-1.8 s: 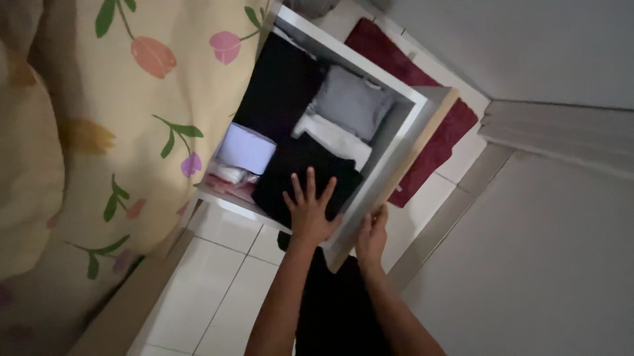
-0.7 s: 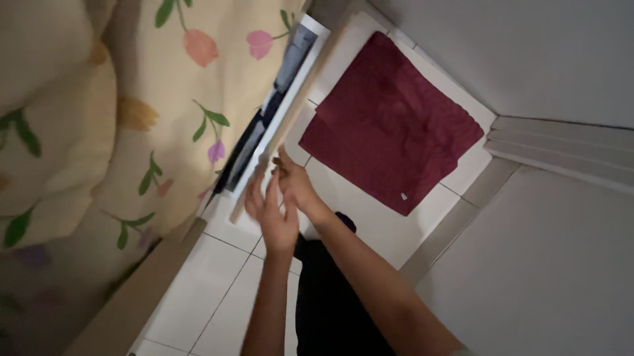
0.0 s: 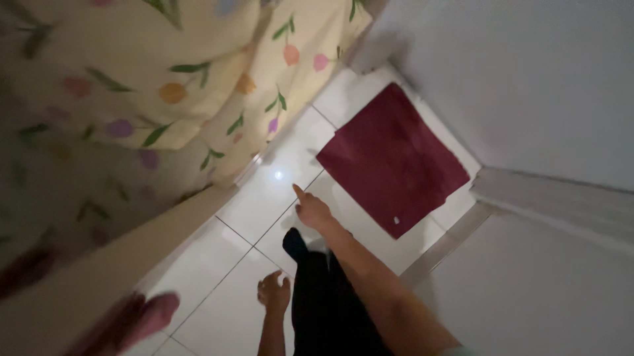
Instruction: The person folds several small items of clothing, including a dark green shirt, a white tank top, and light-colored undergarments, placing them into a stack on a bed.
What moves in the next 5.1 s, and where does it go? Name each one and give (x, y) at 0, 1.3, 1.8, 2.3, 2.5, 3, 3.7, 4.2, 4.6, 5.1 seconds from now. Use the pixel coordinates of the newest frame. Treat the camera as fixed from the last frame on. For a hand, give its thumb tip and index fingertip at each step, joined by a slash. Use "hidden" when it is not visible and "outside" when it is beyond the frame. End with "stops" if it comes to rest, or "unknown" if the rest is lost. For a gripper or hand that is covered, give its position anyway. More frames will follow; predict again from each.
left hand: (287, 275)/(280, 267) outside outside outside outside outside outside outside outside outside
right hand: (297, 206)/(294, 183) (177, 352)/(147, 342) outside outside outside outside outside unknown

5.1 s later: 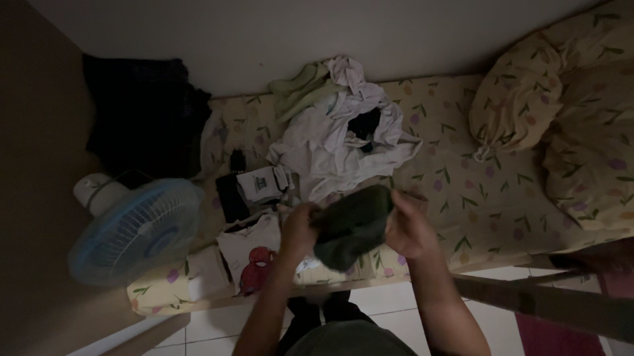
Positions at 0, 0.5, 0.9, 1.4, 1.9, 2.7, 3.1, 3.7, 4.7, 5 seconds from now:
dark green garment: (352, 227) (346, 227) (346, 250) (329, 242) (340, 217) (336, 223) (332, 199) (335, 222) (343, 236) (345, 233)
left hand: (326, 226)/(323, 209) (310, 220)/(334, 211) (322, 229)/(327, 227) (334, 236)/(332, 225) (311, 242)/(300, 239) (295, 206)/(291, 199) (293, 195)/(295, 177) (297, 223)/(301, 218) (305, 258)/(307, 253) (314, 247)/(312, 251)
right hand: (396, 195)/(376, 195) (386, 219)/(375, 215) (388, 238)/(383, 231) (339, 255)/(334, 233) (373, 245)/(369, 237) (381, 240)/(394, 235) (391, 204)/(398, 199) (387, 229)/(377, 224) (371, 279)/(370, 274) (376, 269)/(373, 262)

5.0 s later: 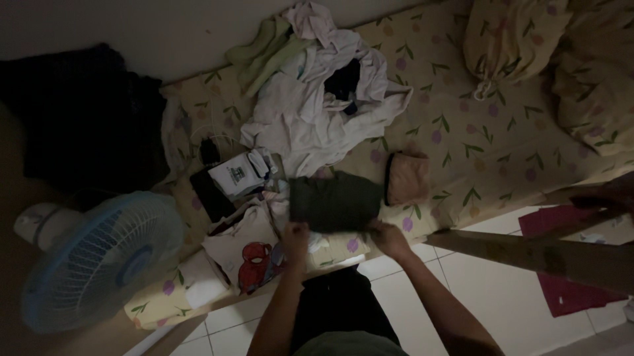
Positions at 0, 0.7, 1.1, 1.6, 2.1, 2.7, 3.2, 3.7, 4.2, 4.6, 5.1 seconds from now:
dark green garment: (335, 203) (307, 206) (313, 215) (328, 201) (346, 184) (342, 214) (341, 219) (340, 215) (355, 202) (356, 177) (361, 185)
left hand: (305, 223)/(304, 227) (277, 186)/(269, 179) (292, 183)/(291, 177) (338, 201)/(331, 181) (328, 175)/(331, 160) (336, 254)/(336, 250) (331, 263)/(342, 243) (333, 250)/(336, 240) (351, 194)/(340, 170) (346, 181)/(339, 169) (344, 193)/(341, 166)
right hand: (372, 233)/(367, 227) (347, 247)/(343, 237) (340, 243)/(335, 238) (346, 198)/(345, 189) (364, 183)/(359, 168) (365, 252)/(355, 242) (368, 204)/(367, 193) (363, 186)/(361, 176) (373, 183)/(373, 174) (373, 183)/(373, 164) (381, 185)/(367, 157)

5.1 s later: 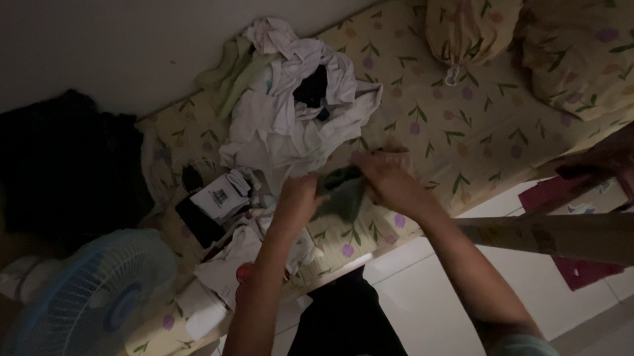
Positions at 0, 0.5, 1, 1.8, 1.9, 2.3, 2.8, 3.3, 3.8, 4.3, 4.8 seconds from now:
dark green garment: (342, 194) (343, 217) (343, 209) (332, 217) (312, 211) (213, 203) (223, 198) (220, 189) stops
white tank top: hidden hidden hidden hidden hidden hidden (303, 122) (306, 100) (339, 146) (317, 157) (325, 135)
left hand: (332, 201)/(325, 174) (338, 235)/(335, 228) (331, 220)/(324, 223) (314, 217)/(311, 215) (292, 223)/(280, 219) (197, 221)/(175, 220) (242, 200)/(227, 183) (238, 195)/(222, 175) (331, 158)/(327, 140) (225, 150)/(228, 135) (207, 152)/(214, 141)
right hand: (366, 190)/(349, 163) (375, 242)/(369, 235) (359, 200)/(363, 188) (349, 211)/(347, 211) (329, 204)/(327, 199) (233, 187)/(242, 185) (251, 182)/(256, 171) (316, 110)/(327, 100) (352, 118)/(358, 136) (433, 117)/(427, 103) (445, 96)/(434, 87)

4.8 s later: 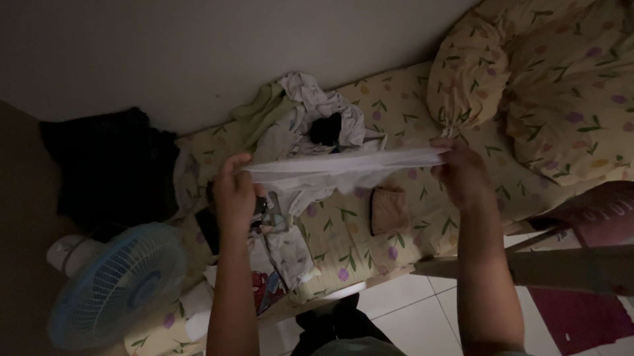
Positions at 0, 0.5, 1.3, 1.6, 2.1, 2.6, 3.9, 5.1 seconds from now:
white tank top: (342, 172) (348, 191) (345, 257) (344, 255) (346, 240) (340, 234) (339, 257) (356, 223)
left hand: (243, 173)/(250, 165) (262, 189)/(269, 190) (311, 262)/(303, 258) (310, 253)/(304, 255) (292, 228)/(294, 231) (292, 256)/(293, 261) (301, 276)/(290, 276) (335, 252)/(339, 243)
right hand: (445, 154)/(436, 145) (453, 175)/(442, 173) (387, 250)/(390, 256) (383, 250)/(387, 252) (410, 228)/(403, 227) (397, 256)/(393, 255) (384, 277)/(388, 274) (385, 259)/(383, 245)

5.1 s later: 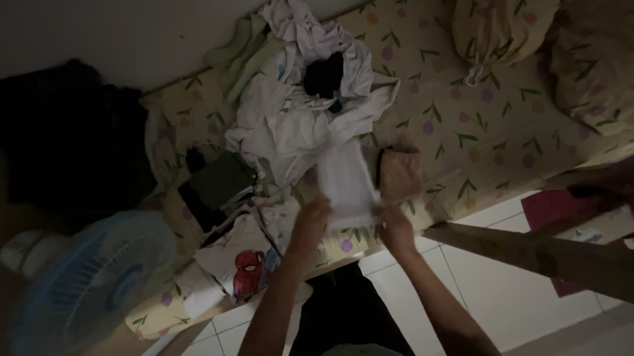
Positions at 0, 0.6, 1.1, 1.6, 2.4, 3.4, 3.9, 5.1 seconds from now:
white tank top: (348, 186) (341, 220) (331, 220) (339, 242) (284, 239) (281, 233) (291, 233) (291, 233)
light underwear with blue waistband: (335, 105) (335, 105) (335, 105) (335, 105) (335, 105) (317, 101) (340, 189) (339, 182)
left hand: (325, 219)/(329, 209) (329, 248)/(329, 236) (313, 232)/(307, 227) (330, 241)/(322, 233) (282, 264)/(261, 253) (305, 238)/(295, 219) (318, 189)/(303, 172) (306, 181)/(307, 169)
right hand: (379, 223)/(378, 210) (369, 231)/(369, 222) (345, 202)/(345, 188) (344, 236)/(343, 231) (292, 241)/(289, 232) (327, 122)/(324, 121) (351, 166)/(345, 153) (381, 163)/(392, 167)

